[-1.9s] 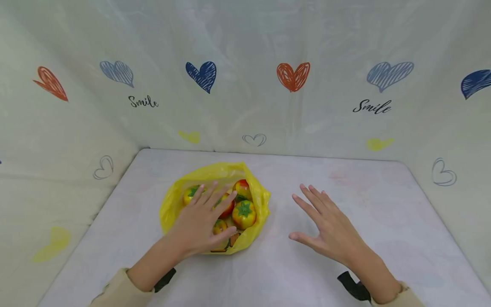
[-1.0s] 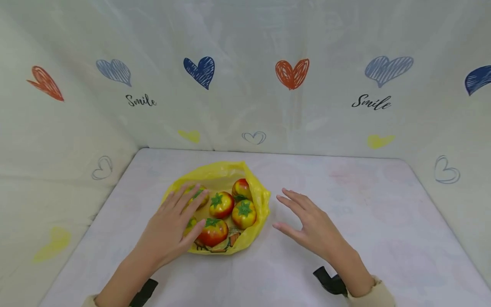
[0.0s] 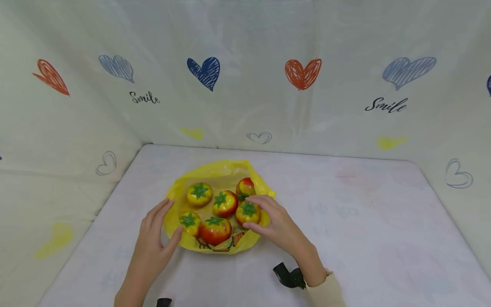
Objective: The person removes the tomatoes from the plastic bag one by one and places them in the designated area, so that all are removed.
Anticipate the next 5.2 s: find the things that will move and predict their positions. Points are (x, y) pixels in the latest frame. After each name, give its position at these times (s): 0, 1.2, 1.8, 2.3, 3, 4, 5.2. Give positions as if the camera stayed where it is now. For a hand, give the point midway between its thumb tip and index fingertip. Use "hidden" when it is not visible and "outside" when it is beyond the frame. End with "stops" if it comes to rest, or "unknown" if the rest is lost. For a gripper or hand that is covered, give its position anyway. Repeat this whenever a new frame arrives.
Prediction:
yellow-red tomato: (248, 213) (248, 213) (246, 212) (242, 211) (243, 212) (251, 206) (304, 192)
left hand: (174, 215) (163, 221) stops
right hand: (243, 215) (248, 214) (245, 216) (244, 215) (242, 216) (252, 211) (307, 198)

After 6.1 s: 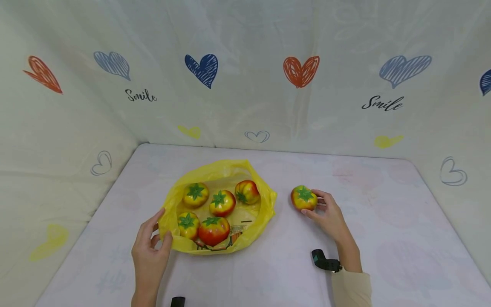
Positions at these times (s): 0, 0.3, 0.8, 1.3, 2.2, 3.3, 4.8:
right hand: (307, 202) (307, 202) (309, 199) (307, 196) (262, 208) (222, 225) (211, 231)

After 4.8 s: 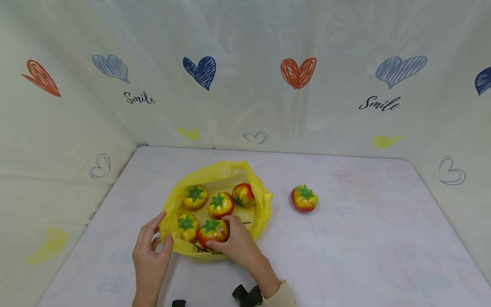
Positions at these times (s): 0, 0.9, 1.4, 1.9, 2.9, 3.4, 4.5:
yellow-red tomato: (213, 233) (220, 220) (220, 227) (220, 224) (210, 232) (207, 234) (206, 234)
right hand: (211, 233) (219, 220) (225, 220) (220, 223) (209, 234) stops

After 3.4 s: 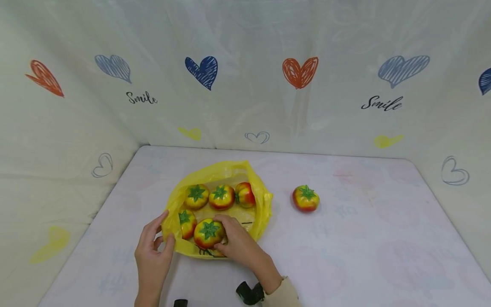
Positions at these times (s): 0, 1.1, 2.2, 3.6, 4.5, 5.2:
yellow-red tomato: (209, 234) (208, 233) (210, 233) (207, 234) (243, 204) (301, 184)
right hand: (209, 235) (207, 234) (205, 234) (208, 236) (248, 209) (310, 190)

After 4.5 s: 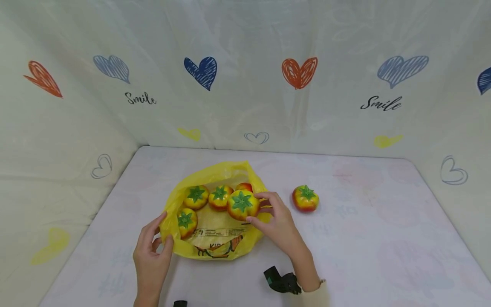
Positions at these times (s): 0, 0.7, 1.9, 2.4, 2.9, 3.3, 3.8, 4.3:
yellow-red tomato: (242, 205) (301, 184) (330, 192) (328, 198) stops
right hand: (248, 209) (309, 191) (338, 197) (336, 201) (338, 202) (343, 197) (328, 190) (300, 191)

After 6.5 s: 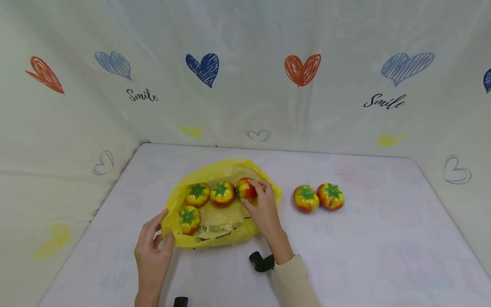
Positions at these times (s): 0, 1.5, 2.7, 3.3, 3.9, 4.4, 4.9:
yellow-red tomato: (246, 190) (244, 201) (262, 194) (303, 181) (341, 179) (360, 184) (363, 188)
right hand: (241, 191) (238, 201) (264, 197) (310, 184) (353, 182) (371, 188) (376, 193)

